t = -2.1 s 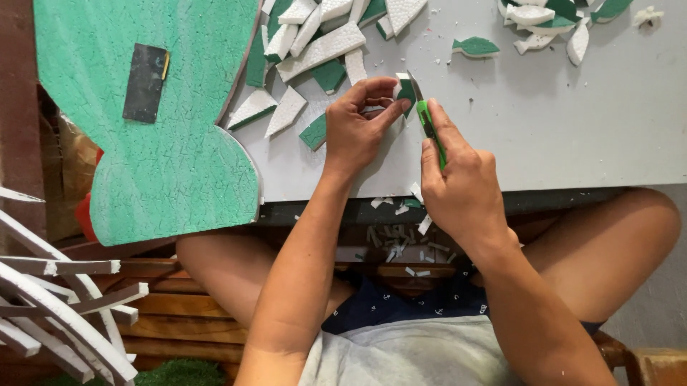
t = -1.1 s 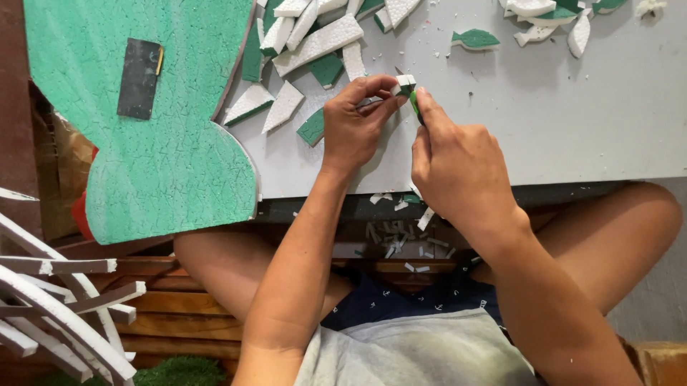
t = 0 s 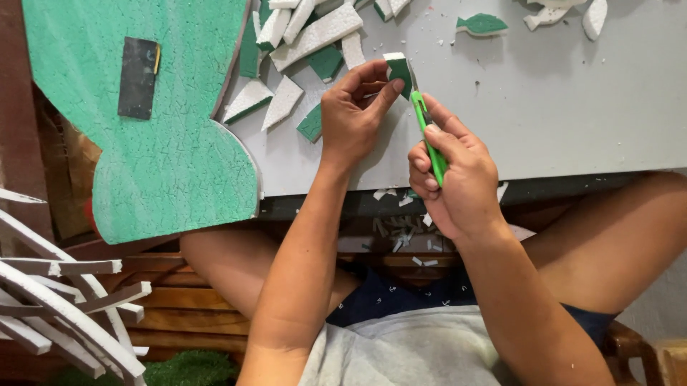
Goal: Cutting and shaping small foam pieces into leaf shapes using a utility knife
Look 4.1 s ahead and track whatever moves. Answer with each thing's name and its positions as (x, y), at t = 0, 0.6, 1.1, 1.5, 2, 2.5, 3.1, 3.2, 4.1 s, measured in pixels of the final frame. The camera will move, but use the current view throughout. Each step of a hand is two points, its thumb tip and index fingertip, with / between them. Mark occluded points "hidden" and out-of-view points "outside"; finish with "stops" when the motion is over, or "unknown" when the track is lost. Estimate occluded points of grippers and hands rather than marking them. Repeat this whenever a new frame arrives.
green utility knife: (424, 120) (428, 120) (425, 122) (421, 111) (423, 118) (421, 113) (492, 135) (475, 127) (413, 117)
right hand: (429, 131)/(419, 95) (433, 126)/(417, 95) (430, 129)/(415, 99) (427, 118)/(411, 88) (428, 124)/(414, 95) (427, 117)/(410, 88) (489, 154)/(493, 116) (474, 145)/(476, 102) (418, 138)/(415, 95)

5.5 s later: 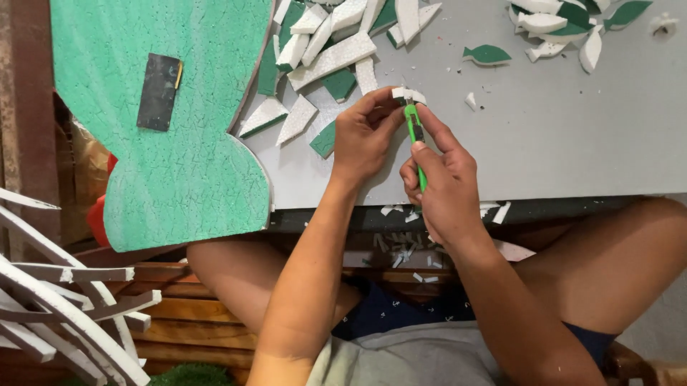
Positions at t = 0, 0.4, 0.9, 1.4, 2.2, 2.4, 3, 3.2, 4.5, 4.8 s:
green utility knife: (414, 129) (416, 131) (449, 86) (485, 156) (433, 129) (432, 129) (428, 124) (426, 121) (419, 120) (419, 122)
right hand: (418, 147)/(417, 107) (419, 152)/(420, 110) (431, 105)/(442, 75) (474, 175)/(481, 153) (450, 162)/(438, 121) (450, 163)/(436, 123) (448, 154)/(429, 116) (447, 151)/(428, 113) (431, 151)/(426, 110) (434, 154)/(422, 118)

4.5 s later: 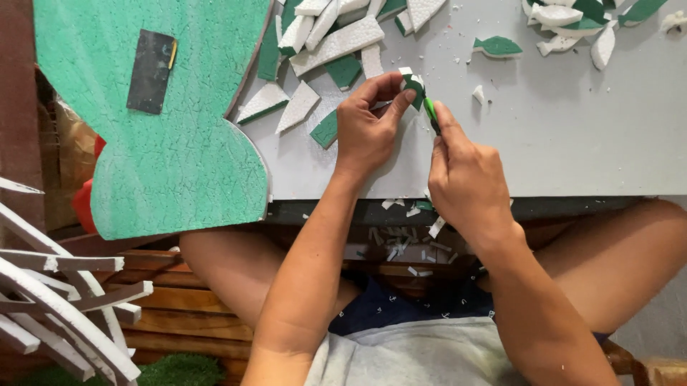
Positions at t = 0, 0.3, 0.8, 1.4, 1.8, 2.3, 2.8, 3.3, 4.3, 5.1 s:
green utility knife: (430, 112) (431, 114) (434, 117) (430, 117) (432, 125) (436, 168) (496, 135) (452, 92) (435, 139) (454, 80)
left hand: (413, 93)/(405, 79) (414, 91)/(405, 75) (414, 96)/(404, 79) (413, 94)/(401, 78) (414, 94)/(402, 79) (411, 93)/(399, 76) (406, 94)/(398, 73) (418, 104)/(407, 64) (418, 105)/(416, 81) (425, 106)/(416, 84)
right hand: (441, 144)/(438, 102) (445, 147)/(434, 110) (450, 153)/(438, 112) (446, 153)/(433, 112) (447, 162)/(434, 120) (451, 198)/(436, 158) (504, 162)/(493, 140) (422, 117)/(428, 100) (447, 141)/(426, 139) (433, 99)/(429, 79)

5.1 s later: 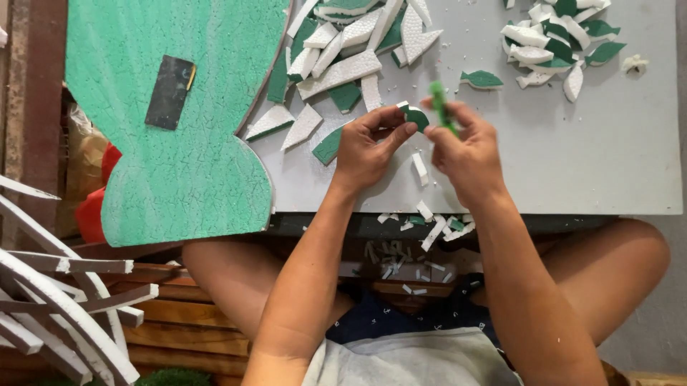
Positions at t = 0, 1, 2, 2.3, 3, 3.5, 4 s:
green utility knife: (441, 107) (457, 117) (485, 192) (482, 187) (425, 180) (424, 178) (417, 168)
small green and white foam leaf: (415, 117) (486, 64) stops
angular green foam piece: (327, 147) (327, 147) (327, 147) (403, 160) (393, 159) stops
left hand: (416, 128)/(408, 110) (391, 218)/(385, 207) (390, 162)/(378, 151) (402, 180)/(400, 152) (388, 178)/(408, 157) stops
right hand: (423, 123)/(420, 105) (449, 128)/(447, 122) (489, 214)/(474, 194) (484, 211)/(481, 174) (437, 208)/(426, 173) (439, 209)/(425, 171) (432, 199)/(418, 163)

